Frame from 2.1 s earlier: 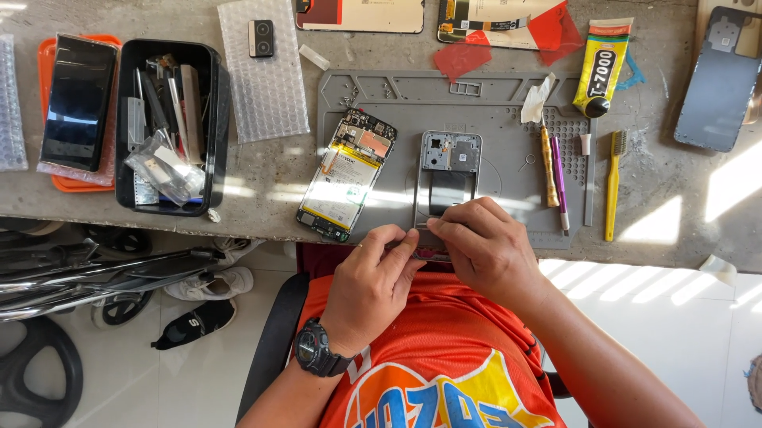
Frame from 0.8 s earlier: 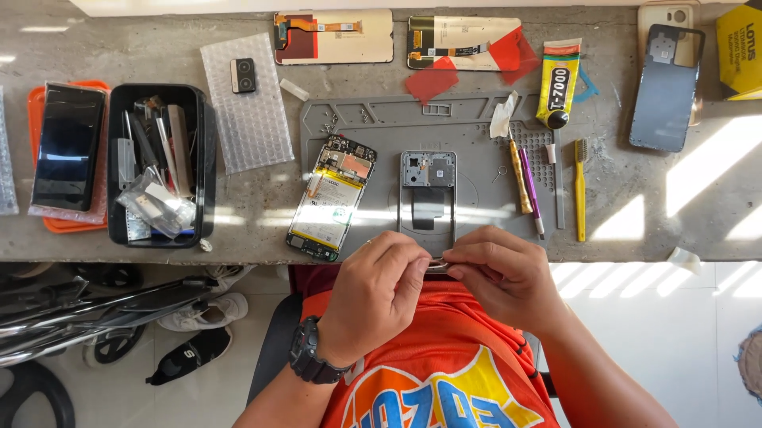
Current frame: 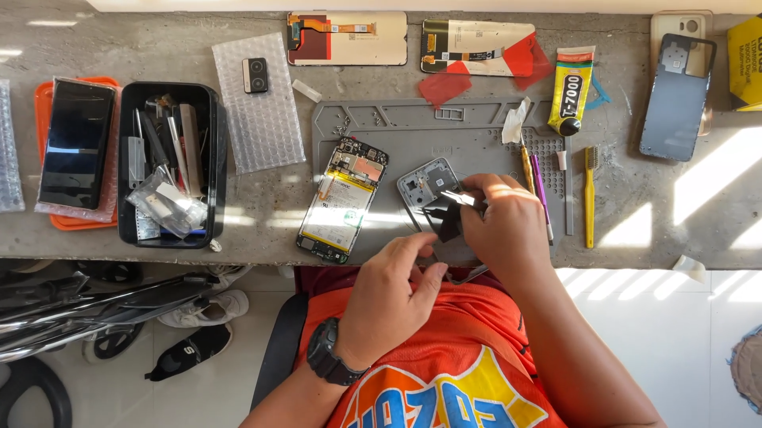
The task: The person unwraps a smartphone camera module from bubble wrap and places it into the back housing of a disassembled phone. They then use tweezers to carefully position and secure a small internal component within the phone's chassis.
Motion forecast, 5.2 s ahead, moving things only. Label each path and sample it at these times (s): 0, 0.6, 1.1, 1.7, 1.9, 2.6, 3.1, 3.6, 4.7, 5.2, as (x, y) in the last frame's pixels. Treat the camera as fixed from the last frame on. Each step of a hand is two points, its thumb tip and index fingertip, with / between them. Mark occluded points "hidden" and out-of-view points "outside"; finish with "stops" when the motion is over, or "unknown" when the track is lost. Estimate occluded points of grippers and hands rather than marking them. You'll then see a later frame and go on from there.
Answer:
small metal tweezers: (464, 200) (426, 197) (416, 201) (410, 199) (400, 204) (406, 198) (442, 190) (412, 197) (407, 197) (449, 195)
left hand: (440, 268)/(435, 240) (453, 306)/(449, 276) (415, 283)/(404, 239) (420, 277)/(405, 242) (421, 276)/(404, 245) (426, 278)/(407, 243) (427, 276)/(408, 242) (426, 275)/(407, 243) (425, 274)/(408, 246) (425, 262)/(411, 220)
right hand: (474, 210)/(467, 184) (429, 207)/(417, 188) (438, 206)/(425, 202) (426, 208)/(416, 199) (412, 217)/(410, 205) (419, 206)/(414, 199) (456, 199)/(450, 190) (428, 204)/(420, 198) (421, 203)/(416, 196) (462, 202)/(455, 195)

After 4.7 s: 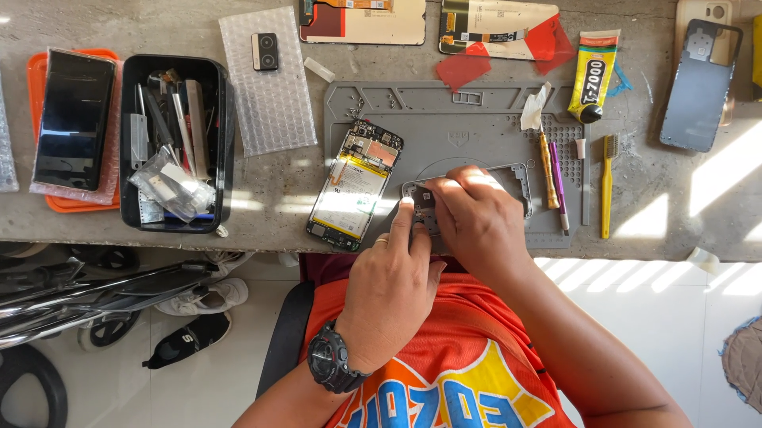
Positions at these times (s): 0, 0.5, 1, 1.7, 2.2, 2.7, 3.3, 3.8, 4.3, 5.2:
small metal tweezers: (423, 184) (466, 183) (467, 182) (466, 182) (465, 182) (465, 182) (461, 183) (460, 182) (457, 185) (477, 210)
left hand: (439, 263)/(422, 234) (440, 252)/(427, 207) (443, 250)/(427, 206) (443, 252)/(427, 205) (442, 252)/(428, 205) (442, 253)/(428, 207) (442, 252)/(428, 207) (442, 251)/(428, 206) (442, 252)/(427, 206) (447, 225)/(443, 195)
right hand: (438, 190)/(432, 184) (479, 191)/(472, 183) (476, 191)/(469, 177) (479, 190)/(473, 180) (477, 191)/(472, 182) (477, 192)/(471, 181) (474, 192)/(469, 181) (472, 192)/(466, 181) (470, 193)/(464, 184) (493, 215)/(487, 212)

